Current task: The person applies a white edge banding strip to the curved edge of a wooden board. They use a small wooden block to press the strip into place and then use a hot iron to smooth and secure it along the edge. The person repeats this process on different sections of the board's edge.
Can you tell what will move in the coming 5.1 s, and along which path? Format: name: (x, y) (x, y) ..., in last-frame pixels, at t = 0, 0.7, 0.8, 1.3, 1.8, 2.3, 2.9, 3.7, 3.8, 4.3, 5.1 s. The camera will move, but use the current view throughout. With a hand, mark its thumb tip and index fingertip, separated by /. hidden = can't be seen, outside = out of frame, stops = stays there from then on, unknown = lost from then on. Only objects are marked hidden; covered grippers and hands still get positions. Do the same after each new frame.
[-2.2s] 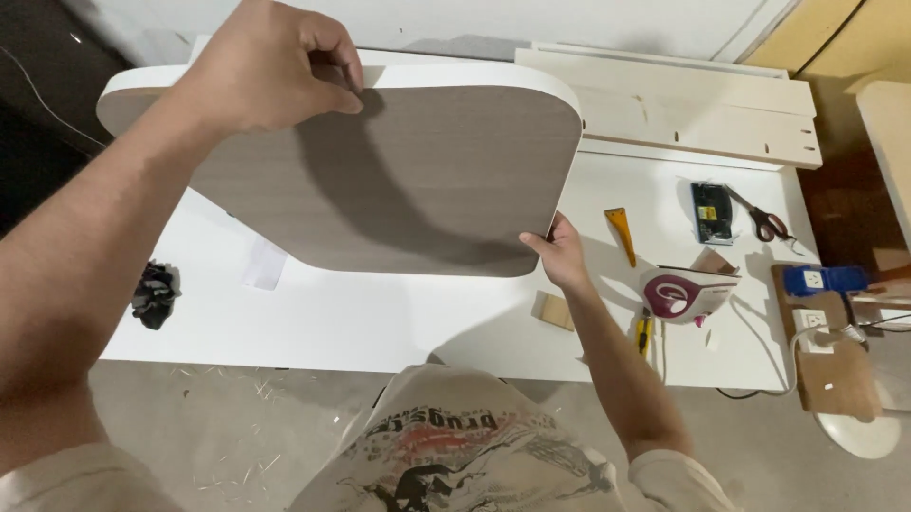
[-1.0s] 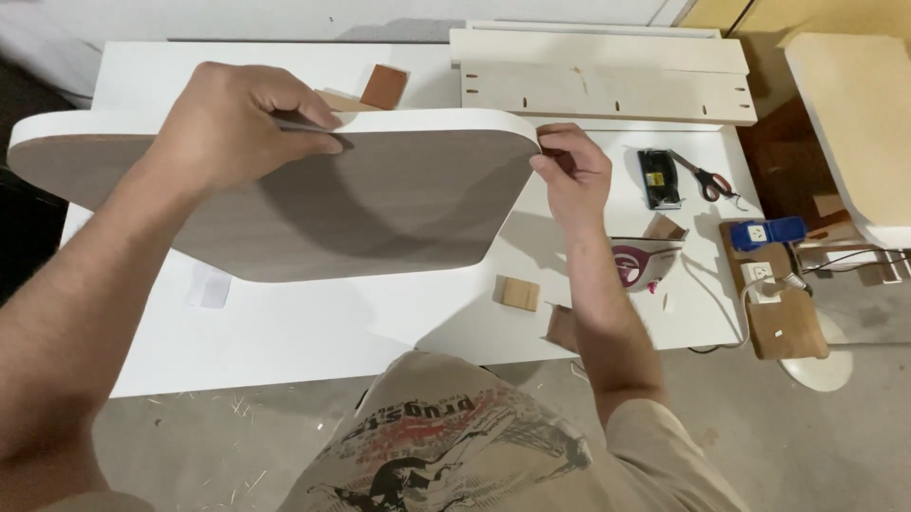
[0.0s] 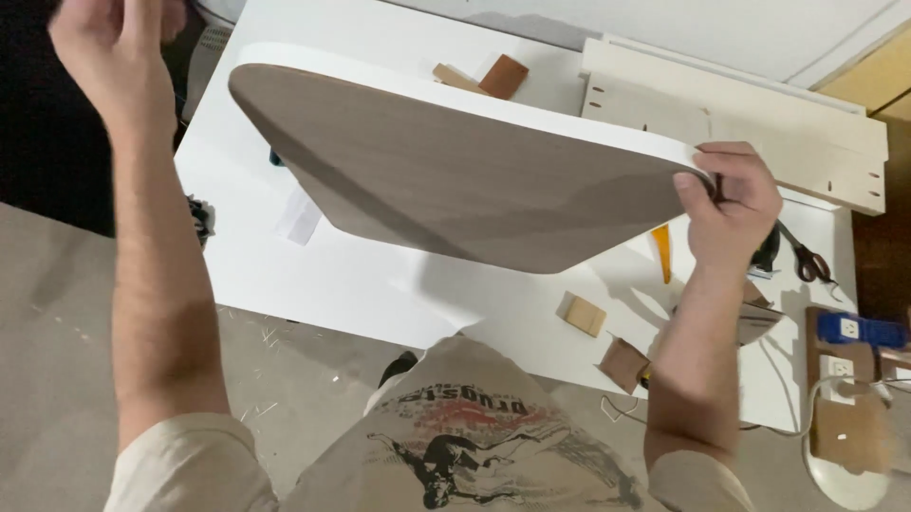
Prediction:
gray-brown wooden board with white edge banding: (448, 168) (453, 168) (454, 171) (465, 177) (537, 197) (528, 200) (501, 188) (500, 172) (500, 172) (500, 175) (466, 168)
white sheet of paper: (302, 216) (302, 216) (300, 200) (176, 171) (792, 78) (752, 85) (759, 140) (748, 138) (749, 139) (746, 136) (798, 64)
white and purple clothes iron: (754, 321) (754, 321) (754, 321) (754, 321) (754, 321) (754, 321) (754, 321) (717, 321) (715, 321) (793, 214) (731, 172)
right hand: (679, 170)/(700, 165) (700, 177)/(715, 168) (700, 174)/(715, 170) (679, 173)/(696, 165) (672, 173)/(682, 165) (776, 89)/(791, 62) (755, 121)/(750, 102) (699, 340)/(715, 342) (702, 333)/(713, 335) (860, 246)/(825, 261) (797, 183)/(777, 195)

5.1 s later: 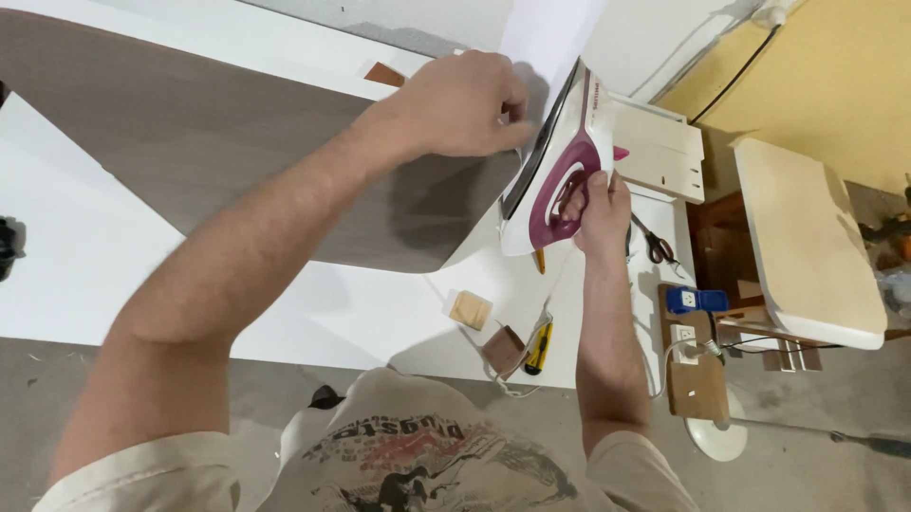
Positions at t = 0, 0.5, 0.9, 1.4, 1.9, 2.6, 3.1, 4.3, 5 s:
gray-brown wooden board with white edge banding: (263, 149) (249, 145) (245, 148) (246, 145) (246, 154) (243, 148) (240, 139) (246, 143) (229, 141)
white sheet of paper: (548, 50) (556, 57) (557, 59) (549, 63) (522, 63) (484, 60) (542, 50) stops
white and purple clothes iron: (561, 164) (566, 170) (567, 176) (565, 176) (567, 168) (571, 163) (560, 180) (561, 192) (554, 186)
left hand: (516, 125)/(492, 128) (435, 129)/(444, 128) (436, 133)/(441, 135) (420, 132)/(419, 137) (417, 129)/(425, 137) (422, 135)/(425, 141) (422, 135)/(425, 126) (473, 72)/(467, 56) (391, 120)/(400, 125)
right hand: (602, 168)/(591, 181) (611, 169)/(595, 186) (608, 169)/(595, 192) (603, 180)/(593, 191) (601, 165)/(603, 187) (587, 158)/(606, 181) (597, 187)/(589, 194) (598, 183)/(588, 194) (590, 181)/(584, 195)

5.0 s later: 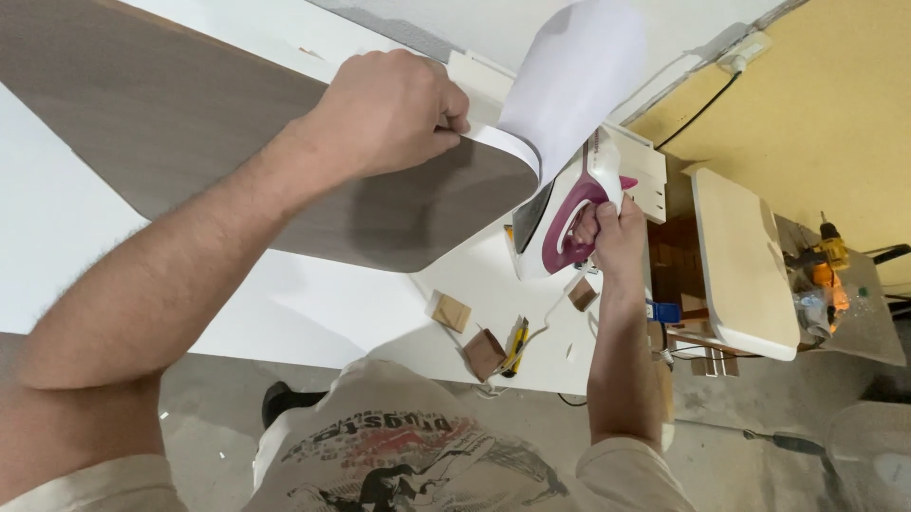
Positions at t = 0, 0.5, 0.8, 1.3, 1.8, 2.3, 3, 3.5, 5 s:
white sheet of paper: (569, 82) (539, 79) (518, 76) (485, 69) (483, 78) (484, 63) (575, 76) (624, 78) (496, 64)
white and purple clothes iron: (569, 206) (580, 195) (589, 188) (602, 171) (601, 164) (601, 158) (593, 186) (566, 218) (598, 143)
left hand: (441, 132)/(448, 137) (444, 132)/(448, 139) (448, 130)/(454, 139) (450, 127)/(457, 132) (455, 125)/(454, 133) (435, 111)/(458, 129) stops
right hand: (603, 204)/(598, 217) (615, 196)/(612, 210) (613, 179)/(620, 205) (626, 172)/(635, 168) (628, 151)/(644, 153) (625, 144)/(646, 151) (618, 162)/(615, 203) (600, 190)/(588, 217) (621, 126)/(633, 147)

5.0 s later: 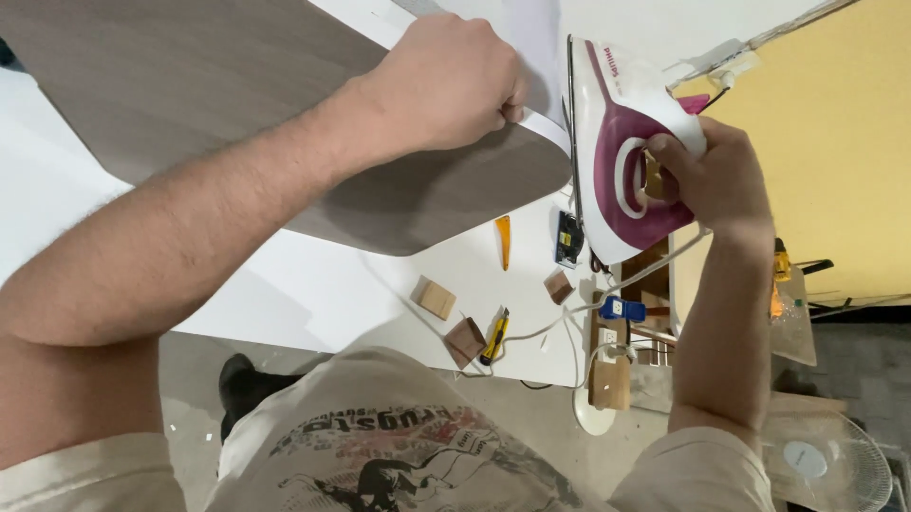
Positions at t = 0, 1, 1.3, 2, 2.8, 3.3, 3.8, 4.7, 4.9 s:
gray-brown wooden board with white edge banding: (278, 108) (279, 109) (279, 108) (278, 112) (287, 110) (287, 112) (295, 109) (325, 115) (316, 110)
white sheet of paper: (538, 57) (515, 96) (515, 98) (512, 106) (539, 65) (592, 75) (667, 101) (622, 95) (604, 85)
white and purple clothes iron: (629, 154) (628, 144) (629, 143) (626, 142) (637, 172) (608, 192) (572, 225) (566, 209) (574, 199)
left hand: (476, 100)/(503, 125) (463, 107)/(476, 109) (464, 106)/(472, 109) (474, 119)/(467, 104) (470, 112)/(458, 110) (469, 106)/(455, 103) (464, 108)/(454, 104) (456, 106)/(445, 106) (456, 109)/(444, 104)
right hand: (655, 139)/(665, 162) (643, 120)/(684, 126) (638, 110)/(682, 114) (631, 112)/(694, 122) (651, 152)/(660, 186) (634, 174)/(629, 200) (614, 194)/(592, 219) (595, 197)/(582, 219) (598, 199)/(593, 207)

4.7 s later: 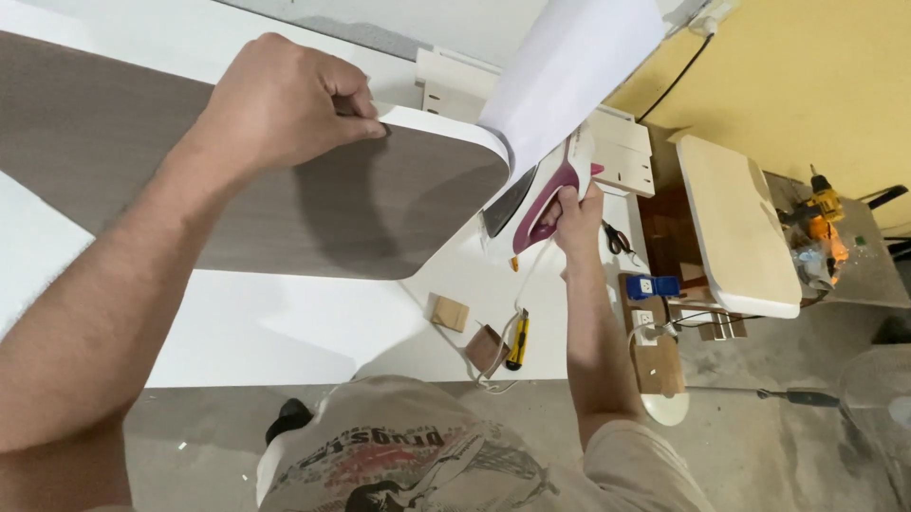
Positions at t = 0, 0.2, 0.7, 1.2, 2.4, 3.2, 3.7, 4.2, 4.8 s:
gray-brown wooden board with white edge banding: (249, 164) (241, 161) (229, 161) (228, 158) (215, 163) (207, 162) (215, 161) (296, 174) (332, 178)
white sheet of paper: (567, 71) (546, 66) (506, 60) (469, 59) (412, 113) (412, 123) (424, 121) (371, 81) (338, 76)
white and purple clothes iron: (541, 196) (545, 185) (551, 156) (560, 135) (521, 123) (517, 121) (560, 138) (615, 232) (587, 262)
left hand: (374, 126)/(362, 128) (376, 128)/(361, 126) (376, 129)/(359, 131) (377, 126)/(365, 130) (385, 132)/(372, 129) (387, 140)/(385, 113) (383, 145)/(374, 120) (397, 134)/(344, 60) (347, 152)/(310, 47)
right hand: (565, 178)/(561, 203) (570, 178)/(568, 188) (586, 161)/(588, 177) (595, 142)/(610, 149) (541, 109)/(564, 69) (530, 105)/(567, 82) (598, 124)/(625, 107) (592, 251)/(604, 244) (553, 280)/(567, 269)

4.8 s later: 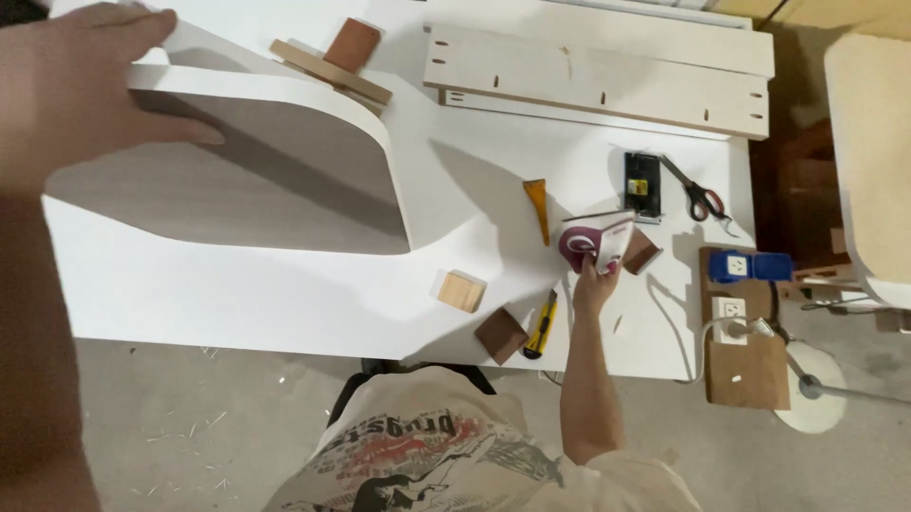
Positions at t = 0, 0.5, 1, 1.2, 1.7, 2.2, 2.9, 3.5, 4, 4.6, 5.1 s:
gray-brown wooden board with white edge banding: (221, 164) (164, 173) (138, 188) (134, 186) (137, 182) (110, 181) (138, 182) (115, 175) (99, 175) (132, 177) (143, 176)
white sheet of paper: (199, 48) (200, 69) (195, 93) (174, 84) (158, 72) (160, 69) (154, 70) (164, 67) (180, 63) (167, 64) (162, 63)
small light wooden block: (460, 292) (464, 290) (429, 204) (410, 197) (395, 179) (337, 147) (408, 179) (375, 138) (294, 121) (386, 153) (404, 180)
left hand: (220, 135)/(169, 19) (241, 161)/(186, 56) (247, 182)/(178, 70) (252, 188)/(175, 84) (255, 191)/(177, 95) (264, 188)/(178, 109) (258, 189)/(179, 100) (266, 184)/(184, 104) (275, 178)/(205, 95) (273, 178)/(187, 105) (258, 185)/(185, 95)
right hand: (589, 257)/(611, 243) (468, 309)/(487, 279) (426, 226)/(430, 176) (401, 224)/(414, 160) (392, 214)/(403, 133) (340, 204)/(343, 106) (398, 216)/(402, 142) (375, 190)/(368, 105) (300, 175)/(305, 86) (381, 200)/(393, 117) (387, 215)/(407, 147)

